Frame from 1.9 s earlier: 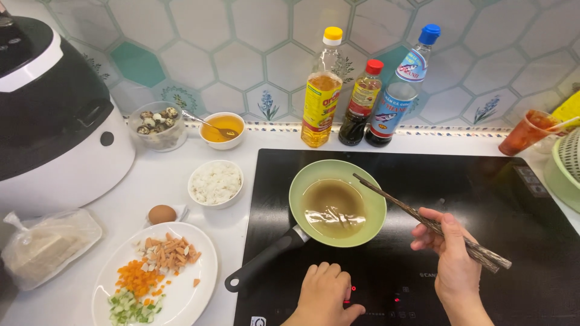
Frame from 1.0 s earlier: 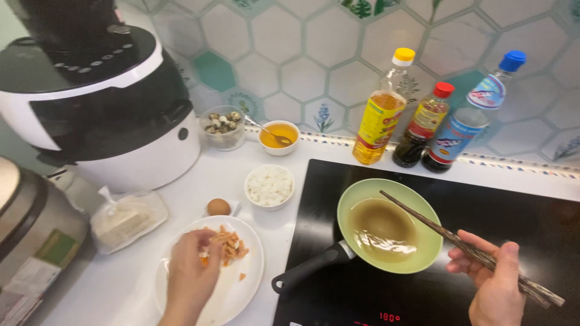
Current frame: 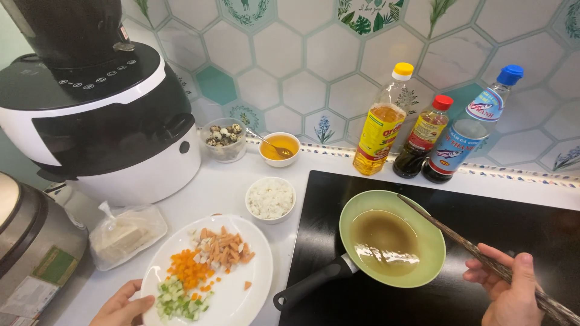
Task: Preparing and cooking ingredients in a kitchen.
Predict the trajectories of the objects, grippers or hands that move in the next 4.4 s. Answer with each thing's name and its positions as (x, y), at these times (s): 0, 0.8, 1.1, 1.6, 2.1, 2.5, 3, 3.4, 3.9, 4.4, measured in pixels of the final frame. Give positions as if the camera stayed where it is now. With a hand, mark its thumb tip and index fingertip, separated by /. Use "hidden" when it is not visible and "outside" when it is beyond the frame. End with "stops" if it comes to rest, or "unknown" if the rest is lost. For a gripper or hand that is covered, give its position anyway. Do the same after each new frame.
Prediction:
white plate: (252, 269) (364, 215) (358, 208) (357, 203) (354, 202) (351, 199) (344, 200) (351, 207) (361, 213) (370, 220)
pair of dark wooden chopsticks: (485, 260) (374, 260) (384, 262) (388, 257) (384, 269) (394, 272) (412, 276) (382, 279) (425, 262) (474, 201)
diced carrot: (235, 264) (343, 219) (343, 212) (352, 211) (361, 212) (358, 206) (351, 208) (363, 214) (381, 219) (384, 233)
diced cucumber: (236, 291) (354, 246) (355, 238) (357, 236) (361, 234) (366, 228) (371, 226) (391, 227) (407, 230) (407, 256)
diced white meat: (242, 243) (330, 199) (325, 196) (322, 195) (320, 196) (316, 196) (309, 195) (317, 201) (326, 205) (339, 206)
pink sausage pieces: (261, 242) (351, 190) (343, 186) (340, 182) (336, 182) (331, 180) (326, 181) (333, 187) (344, 191) (359, 196)
right hand: (528, 253)/(484, 251) (399, 272)/(387, 255) (396, 270)/(386, 256) (389, 268)/(387, 251) (395, 287)/(393, 269) (414, 287)/(411, 270) (424, 292)/(420, 277) (401, 297)/(402, 282) (432, 271)/(429, 258) (458, 200)/(454, 184)

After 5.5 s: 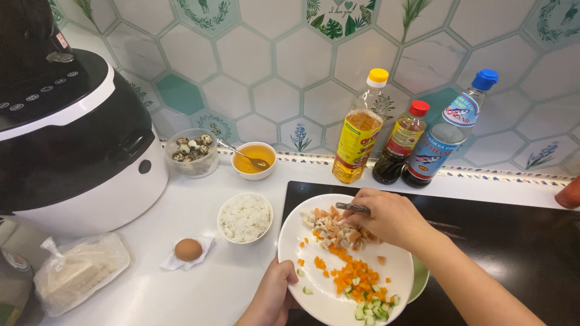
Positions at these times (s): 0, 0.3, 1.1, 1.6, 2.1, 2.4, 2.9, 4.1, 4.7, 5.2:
white plate: (345, 261) (350, 263) (347, 262) (337, 255) (344, 253) (352, 253) (346, 249) (355, 247) (346, 230) (341, 222)
pair of dark wooden chopsticks: (397, 217) (384, 212) (384, 212) (407, 214) (394, 217) (383, 215) (390, 205) (361, 207) (383, 210) (386, 208)
diced carrot: (354, 274) (359, 277) (356, 278) (348, 268) (357, 265) (364, 266) (359, 261) (367, 262) (365, 245) (368, 243)
diced cucumber: (373, 309) (377, 311) (374, 311) (366, 298) (377, 294) (385, 294) (381, 288) (391, 286) (382, 259) (378, 255)
diced white meat: (333, 233) (335, 233) (332, 231) (320, 224) (323, 222) (326, 223) (327, 221) hidden (338, 213) (347, 235)
pink sausage pieces: (349, 226) (355, 234) (363, 235) (353, 227) (349, 216) (352, 215) (359, 214) (384, 205) (340, 186) (346, 183)
left hand: (296, 273)/(302, 249) (300, 274)/(309, 250) (298, 273)/(305, 249) (292, 268)/(295, 246) (303, 271)/(302, 240) (310, 271)/(309, 242) (305, 272)/(309, 244) (317, 268)/(317, 240) (316, 256)/(311, 225) (313, 253)/(309, 224)
right hand: (348, 221)/(350, 214) (330, 214)/(334, 207) (336, 213)/(342, 208) (355, 221)/(359, 210) (344, 223)/(340, 207) (331, 227)/(335, 216) (357, 212)/(357, 206) (333, 220)/(317, 214) (362, 212)/(336, 202) (363, 214)/(340, 204)

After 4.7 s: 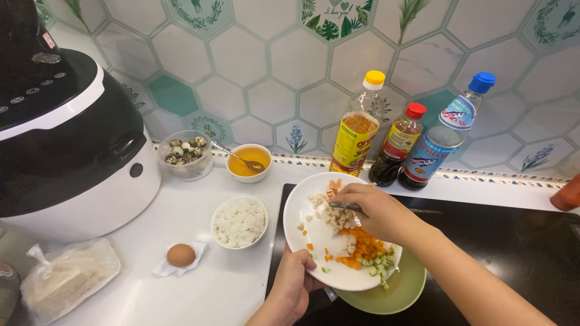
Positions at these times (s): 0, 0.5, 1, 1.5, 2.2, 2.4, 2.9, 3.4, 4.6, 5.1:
white plate: (343, 232) (338, 225) (320, 210) (329, 209) (346, 217) (352, 221) (347, 215) (347, 217) (351, 219) (352, 216)
pair of dark wooden chopsticks: (381, 212) (383, 210) (397, 223) (397, 224) (364, 205) (366, 209) (368, 224) (400, 207) (396, 206) (389, 205)
diced carrot: (362, 247) (365, 245) (364, 248) (372, 253) (376, 264) (373, 267) (370, 268) (377, 255) (384, 253) (384, 251)
diced cucumber: (380, 263) (376, 259) (379, 271) (380, 280) stops
diced white meat: (334, 215) (344, 237) (345, 246) (349, 245) (365, 258) (369, 261) (355, 256) (361, 250) (369, 251) (369, 250)
pink sausage pieces: (337, 187) (343, 185) (330, 178) (339, 178) (357, 177) (365, 185) (356, 184) (347, 182) (349, 180) (357, 175)
left hand: (312, 259)/(307, 227) (310, 256)/(305, 226) (301, 244)/(292, 211) (309, 243)/(299, 211) (324, 249)/(316, 218) (327, 252)/(319, 221) (321, 236)/(317, 215) (324, 252)/(316, 223) (331, 254)/(321, 224) (330, 251)/(322, 219)
right hand: (359, 214)/(333, 204) (361, 216)/(337, 206) (375, 234)/(348, 232) (373, 231)/(358, 230) (346, 205)/(327, 186) (336, 211)/(318, 198) (346, 241)/(317, 231) (346, 192)/(349, 181) (341, 198)/(347, 193) (337, 208)/(335, 207)

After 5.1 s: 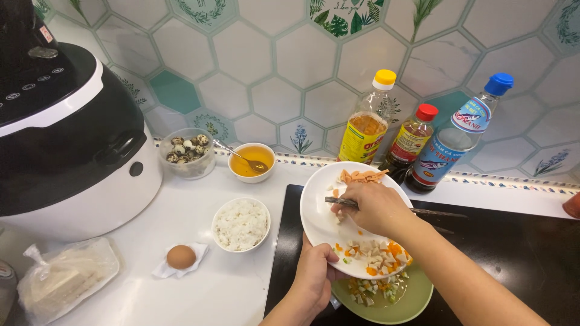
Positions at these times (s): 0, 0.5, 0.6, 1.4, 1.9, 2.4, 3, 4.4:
white plate: (356, 220) (358, 222) (358, 222) (351, 220) (352, 222) (353, 223) (351, 218) (335, 209)
pair of dark wooden chopsticks: (395, 209) (387, 207) (390, 205) (417, 205) (414, 218) (399, 213) (377, 223) (392, 242)
diced carrot: (389, 257) (389, 261) (389, 261) (384, 255) (385, 257) (386, 259) (369, 276) (367, 289)
diced white meat: (373, 255) (376, 258) (377, 259) (367, 253) (368, 254) (369, 256) (356, 258) (362, 281)
pink sausage pieces: (362, 177) (365, 178) (364, 177) (355, 186) (354, 184) (357, 182) (357, 183) (342, 177)
left hand: (333, 256)/(324, 222) (333, 258)/(325, 223) (333, 258)/(325, 223) (327, 257)/(321, 224) (330, 258)/(322, 226) (331, 258)/(322, 225) (326, 248)/(319, 218) (314, 247)/(305, 214)
right hand: (341, 212)/(338, 210) (333, 213)/(337, 205) (335, 210)/(339, 205) (372, 196)/(375, 190) (354, 205)/(361, 198) (359, 213)/(346, 207) (352, 240)/(318, 216) (371, 268)/(342, 261)

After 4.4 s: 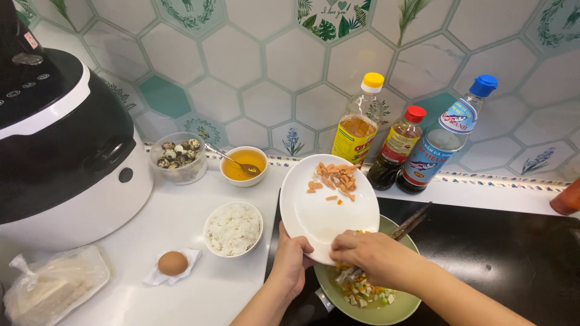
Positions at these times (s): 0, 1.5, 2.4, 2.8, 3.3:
white plate: (329, 210) (344, 229) (343, 232) (354, 239) (352, 241)
pair of dark wooden chopsticks: (386, 241) (409, 206) (389, 198) (396, 187) (405, 190)
diced carrot: (362, 288) (374, 294) (374, 294) hidden hidden
diced white meat: (356, 280) (371, 300) stops
pink sausage pieces: (335, 178) (336, 195) (334, 202) (347, 213) (358, 214)
left hand: (309, 248)/(300, 216) (319, 264)/(311, 230) (314, 266)/(309, 233) (323, 273)/(314, 231) (318, 273)/(313, 235)
right hand: (366, 267)/(337, 261) (349, 204)/(356, 192) (341, 201)/(338, 186) (343, 211)/(343, 198) (346, 199)/(349, 191)

